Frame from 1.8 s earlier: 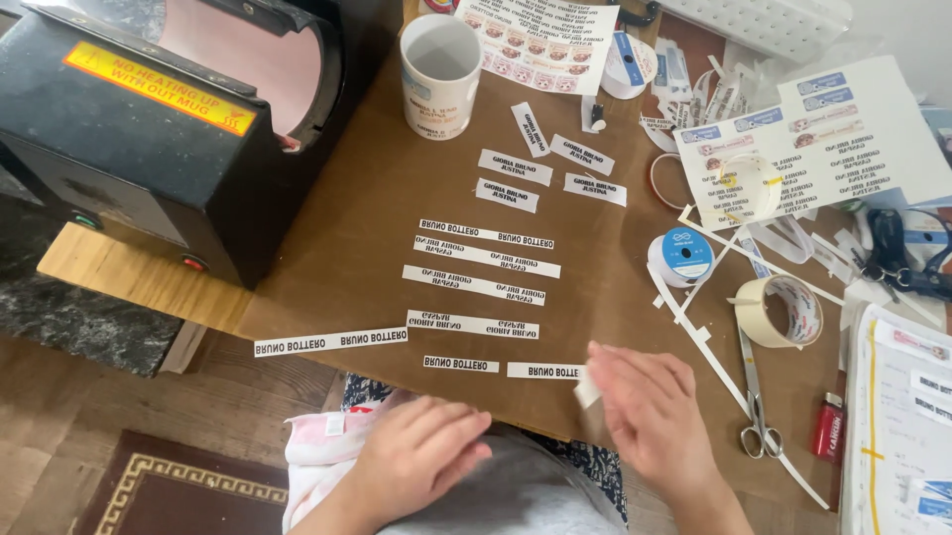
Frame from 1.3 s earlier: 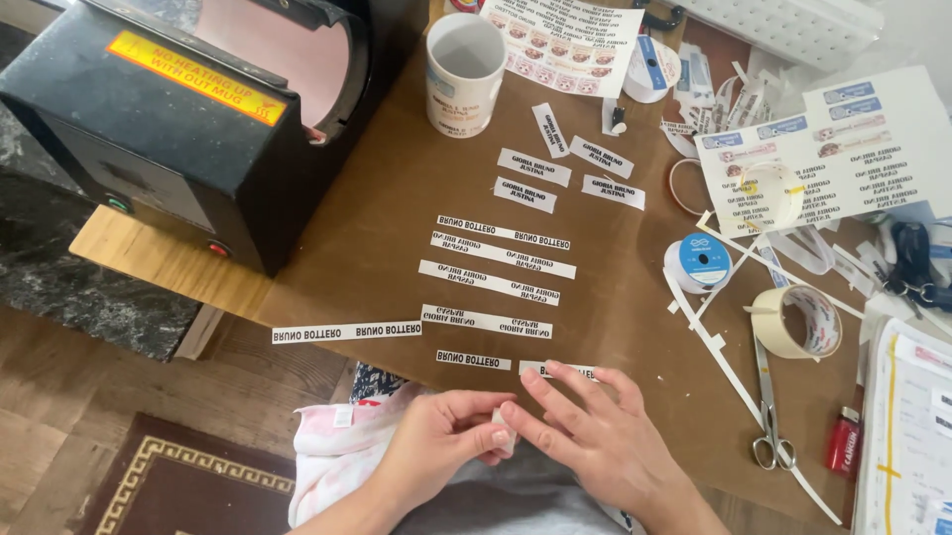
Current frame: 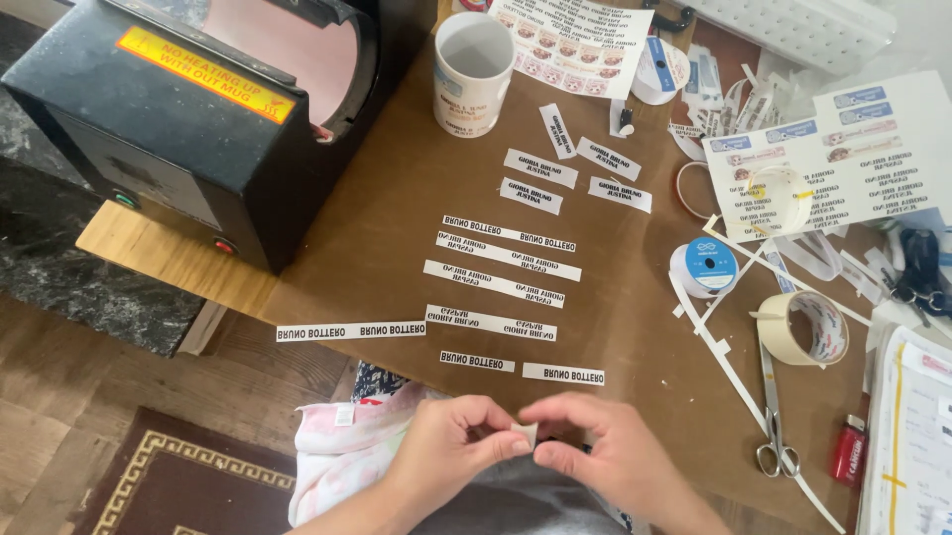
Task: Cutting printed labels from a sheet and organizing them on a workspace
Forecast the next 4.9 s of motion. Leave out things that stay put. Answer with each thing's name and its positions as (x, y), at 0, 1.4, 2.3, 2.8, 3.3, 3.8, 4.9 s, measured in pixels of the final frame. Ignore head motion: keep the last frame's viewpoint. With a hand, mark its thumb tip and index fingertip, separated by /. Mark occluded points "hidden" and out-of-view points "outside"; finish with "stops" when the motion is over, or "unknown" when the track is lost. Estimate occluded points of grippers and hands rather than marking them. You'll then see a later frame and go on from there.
small piece of masking tape: (525, 435) (492, 443) (476, 440) (492, 451) (496, 450) (491, 438) (489, 434)
left hand: (528, 443)/(511, 441) (502, 456)/(480, 434) (487, 450)/(475, 422) (498, 463)/(489, 448) (502, 460)/(492, 445) (493, 450)/(492, 438) (489, 442)/(496, 432)
right hand: (535, 445)/(527, 422) (611, 412)/(613, 400) (631, 389)/(626, 381) (575, 388)/(577, 374) (553, 379)/(557, 364) (555, 378)/(560, 360) (632, 349)/(623, 339)

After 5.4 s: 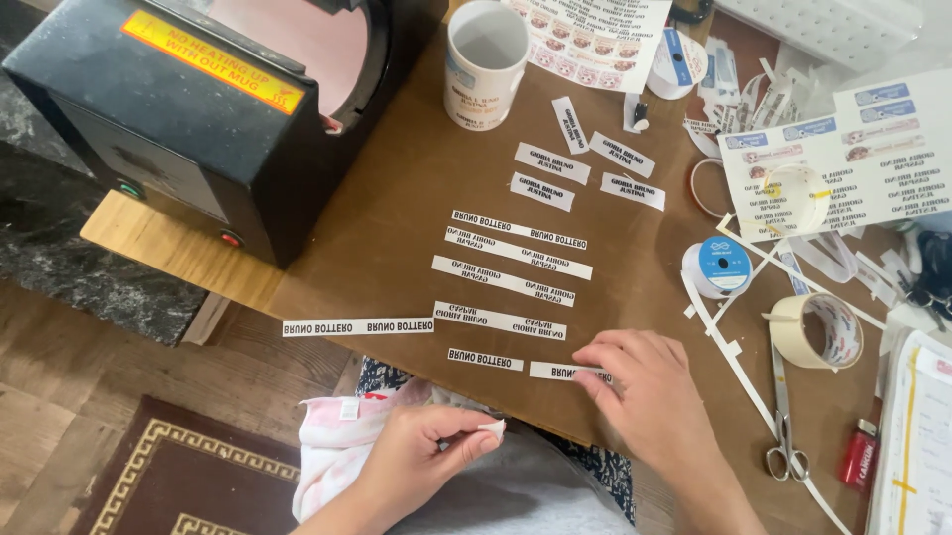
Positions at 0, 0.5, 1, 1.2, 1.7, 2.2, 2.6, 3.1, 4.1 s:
small piece of masking tape: (492, 429) (491, 426) (491, 398) (499, 394) (507, 398) (509, 404) (516, 399) (551, 382) (533, 382)
short BRUNO BOTTERO paper label: (570, 373) (567, 371) (576, 378) (572, 394) (557, 399) (554, 402) (558, 404) (588, 388) (559, 380)
short BRUNO BOTTERO paper label: (485, 360) (485, 360) (485, 360) (485, 360) (485, 360) (485, 360) (485, 360) (496, 360) (471, 417)
left hand: (494, 440)/(499, 431) (493, 437)/(497, 428) (496, 398)/(510, 395) (505, 393)/(516, 385) (512, 399)/(519, 396) (515, 397)/(518, 409) (518, 401)/(529, 401) (502, 410)/(487, 356) (448, 396)/(459, 401)
right hand: (577, 377)/(578, 364) (559, 378)/(568, 367) (576, 387)/(578, 386) (571, 400)/(572, 395) (547, 401)/(548, 399) (523, 412)/(533, 400) (528, 402)/(538, 410) (568, 390)/(580, 387) (585, 411)/(557, 385)

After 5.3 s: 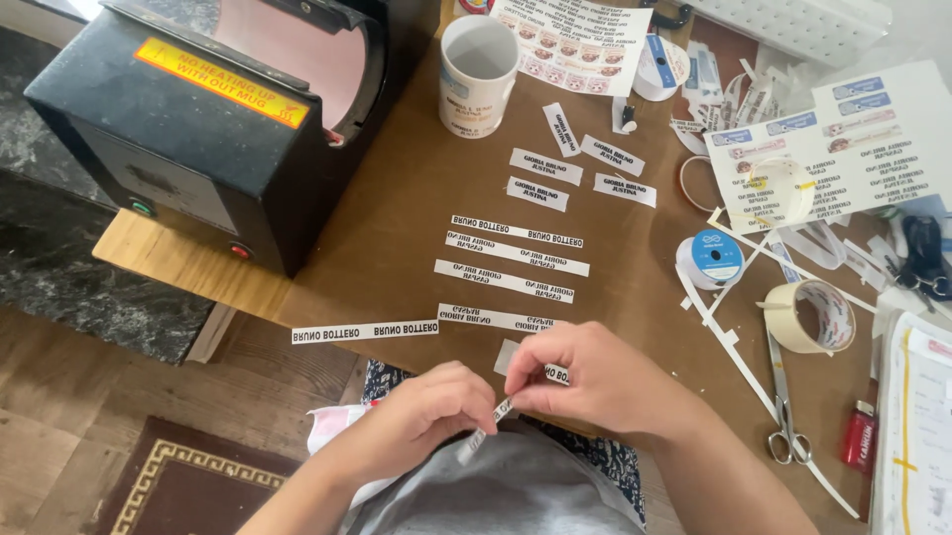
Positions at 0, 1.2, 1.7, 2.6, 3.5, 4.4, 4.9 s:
short BRUNO BOTTERO paper label: (553, 372) (536, 367) (524, 363) (531, 364) hidden (556, 377) (557, 380)
short BRUNO BOTTERO paper label: (485, 429) (481, 356) (484, 356) (477, 363) (511, 371) (500, 343) (491, 345)
left hand: (480, 416)/(496, 429) (467, 348)/(466, 356) (471, 345)/(469, 354) (462, 357)/(463, 366) (500, 366)/(486, 332) (552, 452)/(574, 437) (554, 457)/(595, 438)
right hand: (511, 399)/(514, 398) (531, 372)/(533, 358) (532, 369)/(528, 359) (566, 389)/(546, 368) (520, 371)/(512, 373) (513, 343)/(512, 350) (502, 344)/(500, 347)

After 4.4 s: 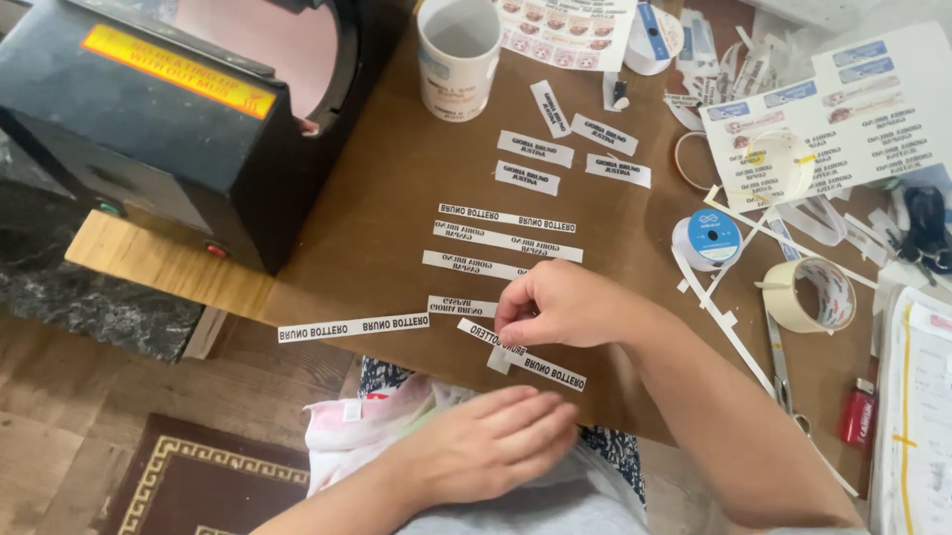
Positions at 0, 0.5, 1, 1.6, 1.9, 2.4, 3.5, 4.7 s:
short BRUNO BOTTERO paper label: (491, 337) (482, 340) (474, 340) stops
left hand: (547, 449)/(569, 433) (550, 452)/(590, 432) (556, 464)/(577, 399) (557, 469)/(579, 398) (558, 470)/(578, 398) (558, 471)/(578, 398) (560, 471)/(576, 397) (565, 476)/(573, 395)
right hand: (504, 338)/(504, 345) (492, 339)/(491, 342) (485, 338)/(485, 341) stops

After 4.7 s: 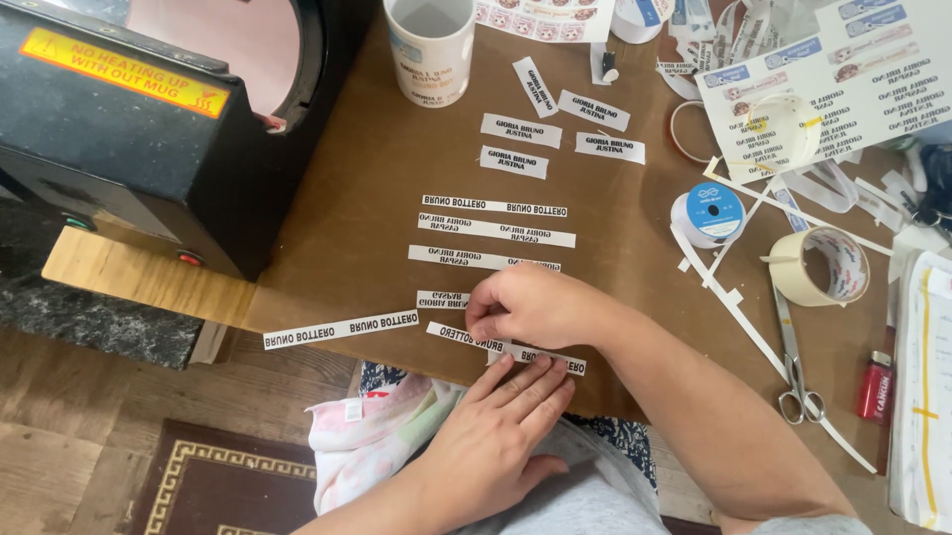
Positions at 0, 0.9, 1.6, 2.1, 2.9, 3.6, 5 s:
short BRUNO BOTTERO paper label: (546, 360) (526, 355) (538, 357) (546, 358) (539, 360) (535, 357) (556, 365)
short BRUNO BOTTERO paper label: (466, 337) (479, 326) (480, 340) (494, 326) (464, 316) (543, 338) (600, 328)
left hand: (566, 465)/(572, 383) (576, 485)/(571, 379) (583, 483)/(572, 377) (575, 474)/(571, 378) (563, 457)/(571, 376) (545, 460)/(563, 381) (555, 416)/(565, 379)
right hand: (477, 330)/(477, 335) (503, 324)/(497, 333) (503, 337)/(504, 340) (506, 325)/(505, 328) (478, 316)/(478, 319) (555, 341)/(555, 344) (610, 334)/(604, 326)

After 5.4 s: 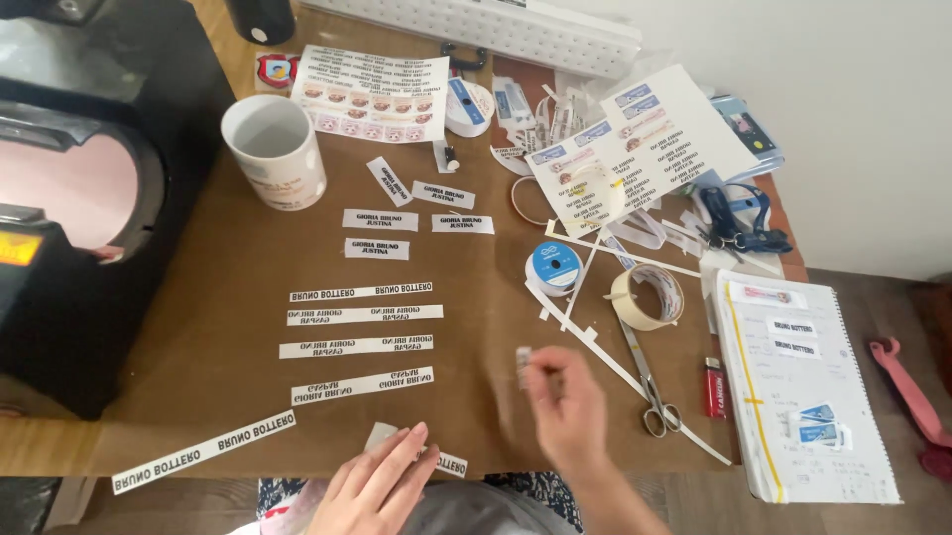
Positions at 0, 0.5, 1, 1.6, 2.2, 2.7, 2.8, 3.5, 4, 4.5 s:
small piece of masking tape: (381, 437) (369, 445) (329, 447) (353, 485) (382, 531) (224, 464) (246, 465) (398, 441) (393, 426) (388, 424)
short BRUNO BOTTERO paper label: (433, 458) (419, 474) (415, 469) (410, 463) (427, 495) (551, 340) (540, 345) (532, 351) stops
long BRUNO BOTTERO paper strip: (207, 450) (207, 450) (207, 450) (207, 450) (207, 450) (208, 454) (212, 456) (350, 422) (344, 407) (349, 404)
left hand: (415, 478)/(430, 452) (387, 483)/(412, 461) (396, 475)/(408, 463) (378, 471)/(370, 471) (383, 522)/(386, 532) (269, 497)/(236, 467) (282, 495)/(244, 470) (409, 501)/(393, 451) (409, 498)/(389, 431) (407, 494)/(384, 429)
right hand: (533, 370)/(532, 362) (541, 357)/(540, 350) (438, 467)/(434, 459) (470, 448)/(469, 441) (468, 462)/(487, 447) (581, 350)/(583, 364) (568, 364)/(568, 366) (439, 402)/(411, 378) (456, 392)/(420, 373) (443, 409)/(409, 398)

